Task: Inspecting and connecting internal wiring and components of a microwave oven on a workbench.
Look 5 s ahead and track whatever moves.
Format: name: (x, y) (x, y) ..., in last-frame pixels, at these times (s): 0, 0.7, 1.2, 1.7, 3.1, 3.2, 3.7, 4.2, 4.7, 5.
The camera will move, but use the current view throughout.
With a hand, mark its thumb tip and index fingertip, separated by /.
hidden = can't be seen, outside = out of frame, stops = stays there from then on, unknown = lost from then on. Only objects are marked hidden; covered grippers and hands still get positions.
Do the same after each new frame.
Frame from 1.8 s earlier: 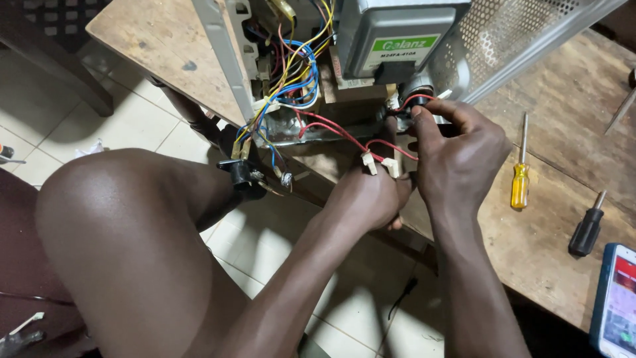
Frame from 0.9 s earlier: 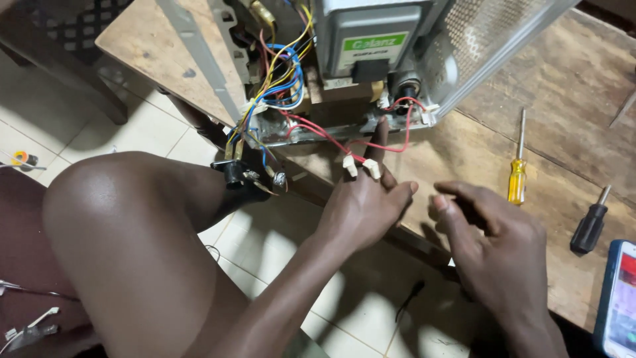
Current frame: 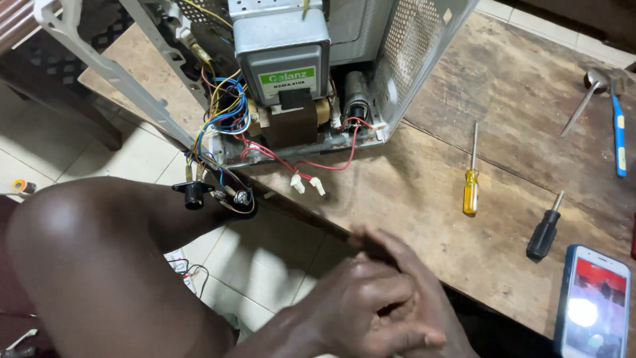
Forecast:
left hand: (431, 328)/(403, 313) (365, 295)/(364, 302) (440, 298)/(435, 308) (448, 321)/(404, 328) (444, 336)/(407, 333) (444, 337)/(408, 333) (444, 341)/(410, 336) (442, 342)/(409, 336) (420, 331)/(425, 329) (400, 326)/(414, 335)
right hand: (387, 285)/(368, 230) (363, 259)/(324, 266) (312, 268)/(296, 271) outside outside outside (624, 290)/outside (633, 286)/outside (630, 286)/outside (630, 287)/outside

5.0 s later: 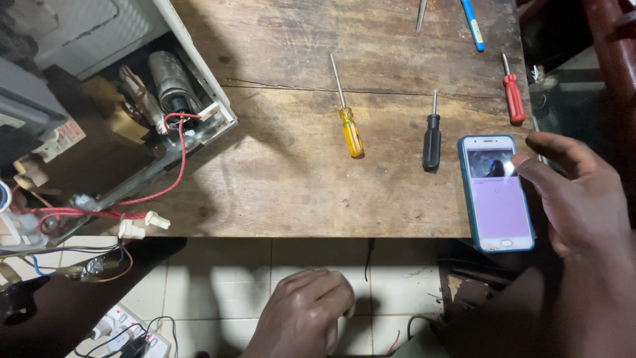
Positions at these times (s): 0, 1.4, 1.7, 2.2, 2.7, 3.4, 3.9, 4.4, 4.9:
left hand: (326, 307)/(339, 312) (253, 228)/(261, 237) stops
right hand: (514, 158)/(528, 138) (532, 233)/(536, 156) (530, 243)/(527, 157) (529, 236)/(528, 156) (528, 236)/(527, 155) (525, 229)/(527, 156) (517, 180)/(526, 155) (518, 186)/(525, 155) (521, 210)/(525, 158)

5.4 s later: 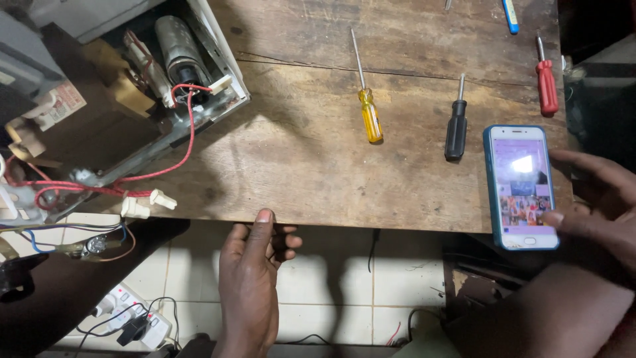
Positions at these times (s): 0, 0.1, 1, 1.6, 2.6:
right hand: (548, 221)/(553, 155) (549, 210)/(554, 155) (539, 212)/(548, 150) (541, 207)/(548, 149) (535, 207)/(547, 147)

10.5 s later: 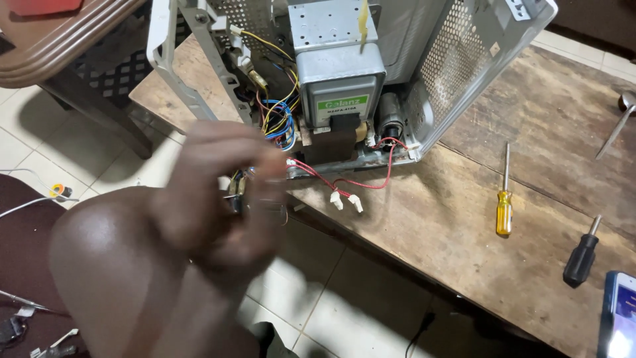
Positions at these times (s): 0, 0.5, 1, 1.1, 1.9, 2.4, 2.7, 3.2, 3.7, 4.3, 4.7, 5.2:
red wire with white connector: (337, 200) (339, 201) (341, 202) (341, 202) (325, 172) (319, 160) (324, 155) (322, 144) (325, 146) (328, 149) (328, 146) (324, 151)
red wire with white connector: (356, 203) (356, 203) (356, 203) (356, 203) (353, 184) (357, 151) (348, 144) (339, 137) (338, 137) (335, 135) stops
left hand: (268, 163)/(269, 160) (354, 183)/(334, 186) (338, 188)/(341, 179) (327, 187)/(333, 183) (328, 180)/(331, 161) (328, 166)/(315, 157) (315, 163)/(321, 149) (319, 156)/(327, 137) (315, 161)/(326, 135) (330, 154)/(331, 136) (332, 150)/(331, 133) (340, 164)/(342, 145)

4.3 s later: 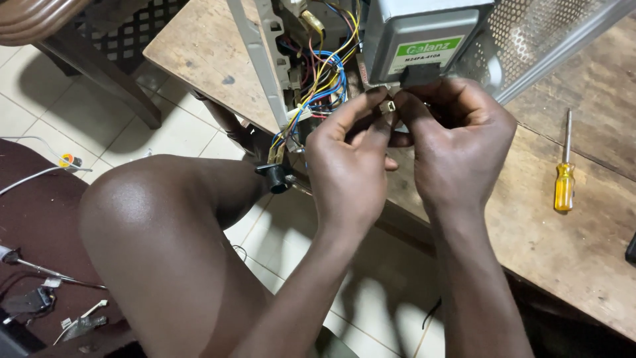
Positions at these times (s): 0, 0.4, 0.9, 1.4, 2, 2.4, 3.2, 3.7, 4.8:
left hand: (392, 112)/(389, 92) (393, 107)/(389, 89) (405, 123)/(406, 101) (384, 135)/(380, 98) (388, 98)/(381, 94) (386, 115)/(391, 97) (389, 77)/(405, 82) (434, 5)/(404, 113) (425, 5)/(392, 91)
right hand: (403, 94)/(407, 94) (406, 103)/(399, 100) outside/(474, 34) (458, 14)/outside (431, 106)/(429, 78) (418, 121)/(398, 98) (398, 102)/(396, 90) (419, 118)/(406, 105) (398, 96)/(405, 90)

